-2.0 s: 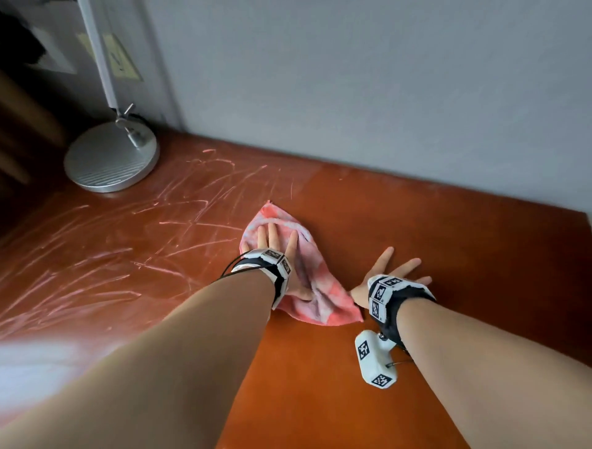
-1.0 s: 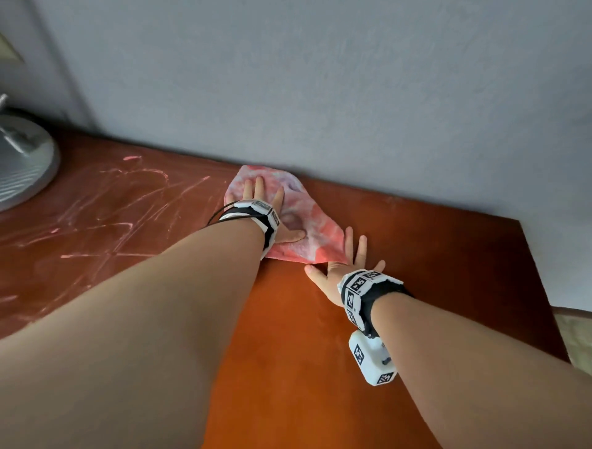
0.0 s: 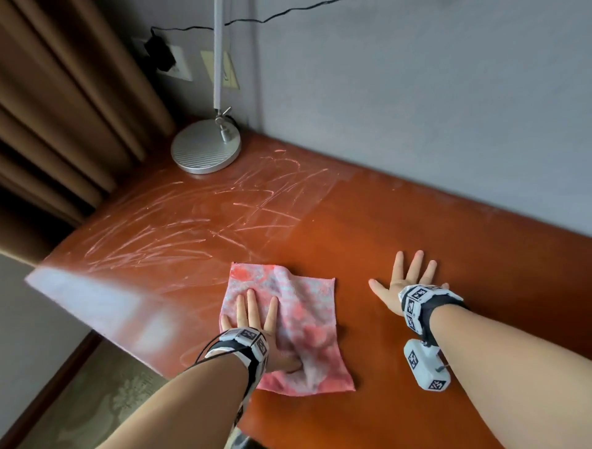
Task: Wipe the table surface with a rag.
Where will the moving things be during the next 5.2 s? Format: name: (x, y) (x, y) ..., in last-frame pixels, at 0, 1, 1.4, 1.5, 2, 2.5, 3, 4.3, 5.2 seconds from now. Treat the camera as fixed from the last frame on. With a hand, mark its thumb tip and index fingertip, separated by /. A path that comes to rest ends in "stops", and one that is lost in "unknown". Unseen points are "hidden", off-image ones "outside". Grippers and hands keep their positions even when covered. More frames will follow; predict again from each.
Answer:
pink and grey mottled rag: (285, 328) (439, 223) (479, 243) (467, 237) (337, 211) (256, 354) (265, 332) (347, 220) (246, 352)
left hand: (303, 358)/(272, 298) (450, 241)/(451, 199) (474, 262)/(492, 224) (455, 250)/(469, 214) (340, 232)/(329, 198) (268, 390)/(241, 332) (289, 342)/(254, 301) (354, 251)/(342, 208) (257, 386)/(234, 339)
right hand: (370, 279)/(401, 255) (368, 284)/(398, 253) (368, 286)/(399, 254) (369, 286)/(400, 253) (372, 280)/(402, 253) (369, 279)/(401, 255) (369, 279)/(400, 254) (370, 279)/(402, 253) (306, 310)/(343, 283)

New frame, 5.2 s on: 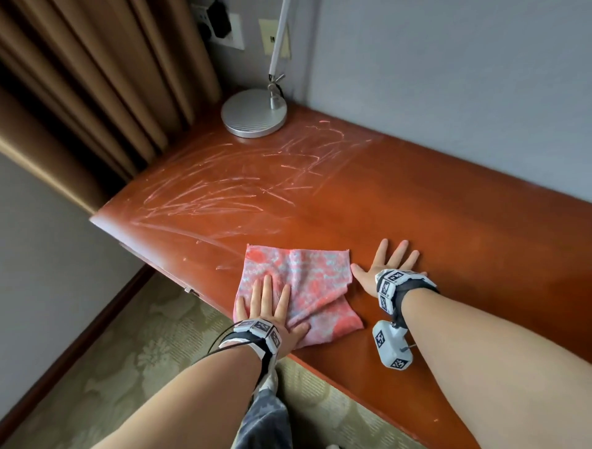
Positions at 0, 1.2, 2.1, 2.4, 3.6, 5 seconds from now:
pink and grey mottled rag: (298, 293) (375, 153) (278, 265) (267, 281) (370, 154) (243, 267)
left hand: (309, 321)/(285, 282) (391, 163)/(382, 137) (287, 297)/(273, 256) (277, 310)/(258, 270) (384, 159)/(379, 139) (249, 295)/(235, 259)
right hand: (352, 262)/(386, 241) (343, 249)/(386, 204) (340, 244)/(388, 204) (312, 239)/(350, 206) (313, 246)/(349, 198) (303, 222)/(342, 197)

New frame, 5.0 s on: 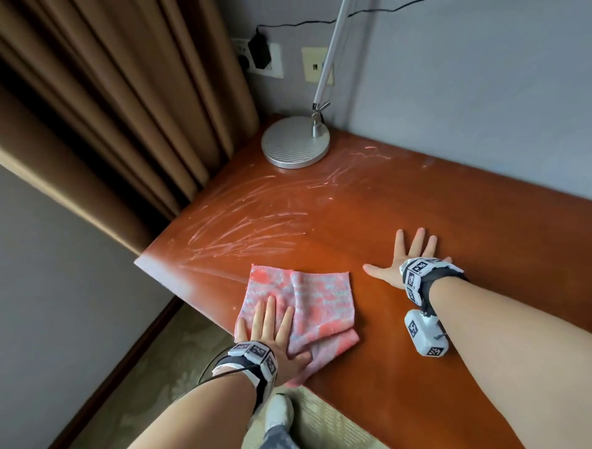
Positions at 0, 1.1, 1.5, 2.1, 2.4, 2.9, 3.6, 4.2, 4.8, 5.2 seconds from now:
pink and grey mottled rag: (298, 317) (423, 181) (420, 192) (288, 313) (276, 325) (308, 269) (384, 176) (344, 215) (282, 313) (283, 310)
left hand: (308, 350)/(288, 306) (435, 192)/(429, 160) (421, 207)/(417, 175) (299, 350)/(280, 300) (279, 346)/(262, 309) (323, 270)/(308, 236) (399, 182)/(394, 150) (349, 234)/(341, 203) (286, 347)/(271, 299) (295, 325)/(280, 280)
right hand: (362, 264)/(402, 232) (364, 272)/(398, 232) (365, 271)/(400, 233) (364, 267)/(399, 241) (356, 274)/(397, 235) (353, 280)/(392, 224) (357, 281)/(392, 224) (355, 280)/(394, 225) (341, 272)/(374, 233) (336, 270)/(377, 227)

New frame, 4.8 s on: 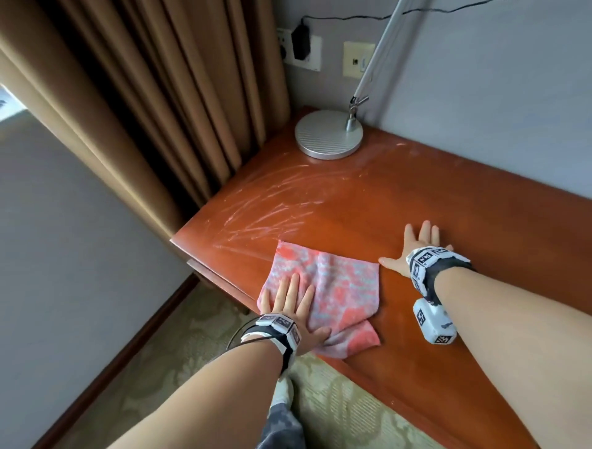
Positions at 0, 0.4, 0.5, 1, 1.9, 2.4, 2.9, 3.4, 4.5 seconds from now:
pink and grey mottled rag: (322, 296) (321, 293) (325, 279) (374, 194) (384, 190) (323, 294) (324, 297) (376, 227) (441, 176)
left hand: (328, 328)/(310, 283) (334, 308)/(317, 265) (339, 287)/(324, 250) (388, 199)/(381, 176) (390, 209)/(378, 183) (333, 320)/(310, 279) (337, 319)/(315, 272) (397, 227)/(381, 198) (439, 178)/(430, 151)
right hand: (379, 260)/(410, 225) (374, 258)/(413, 220) (375, 259)/(413, 220) (376, 263)/(412, 220) (379, 262)/(414, 221) (389, 251)/(416, 226) (407, 250)/(430, 230) (412, 239)/(428, 228) (405, 257)/(429, 230)

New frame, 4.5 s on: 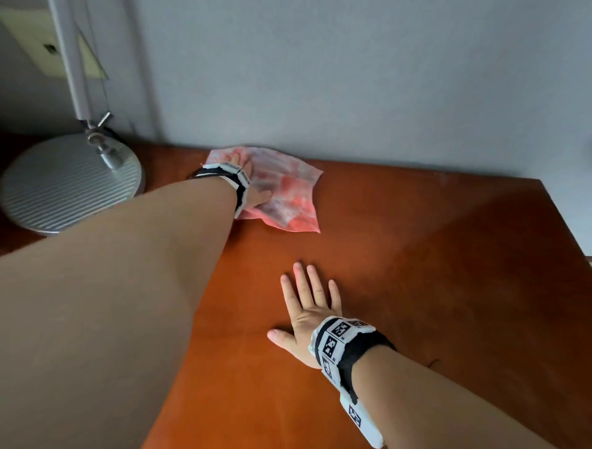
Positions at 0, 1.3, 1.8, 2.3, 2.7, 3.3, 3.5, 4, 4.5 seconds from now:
pink and grey mottled rag: (270, 187) (152, 448) (174, 280) (214, 202) (224, 195) (117, 415) outside (59, 441) (79, 290)
left hand: (269, 193)/(245, 157) outside/(109, 403) (194, 275)/(163, 231) (237, 204)/(206, 165) (240, 198)/(211, 161) outside/(94, 397) outside (72, 439)/(20, 398) (102, 285)/(54, 245)
right hand: (272, 335)/(283, 278) (217, 372)/(233, 314) (218, 378)/(235, 315) (217, 383)/(235, 316) (221, 382)/(234, 315) (209, 374)/(234, 316) (144, 412)/(183, 344) (143, 397)/(176, 329) (148, 401)/(179, 329)

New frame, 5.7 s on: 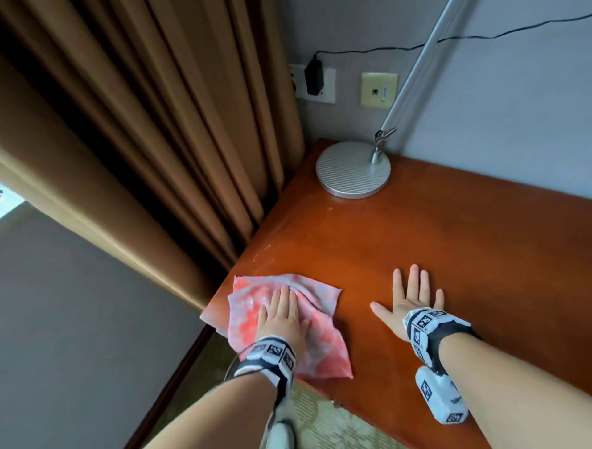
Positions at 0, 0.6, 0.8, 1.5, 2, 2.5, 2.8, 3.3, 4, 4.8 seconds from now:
pink and grey mottled rag: (289, 324) (314, 207) (315, 211) (295, 347) (307, 347) (289, 246) (306, 222) (253, 294) (274, 307) (312, 162)
left hand: (305, 317)/(288, 290) (333, 206)/(315, 185) (335, 210)/(317, 189) (318, 369)/(288, 335) (323, 346)/(300, 312) (306, 248)/(289, 242) (313, 224)/(294, 213) (261, 303)/(243, 277) (310, 311)/(276, 289) (314, 169)/(320, 143)

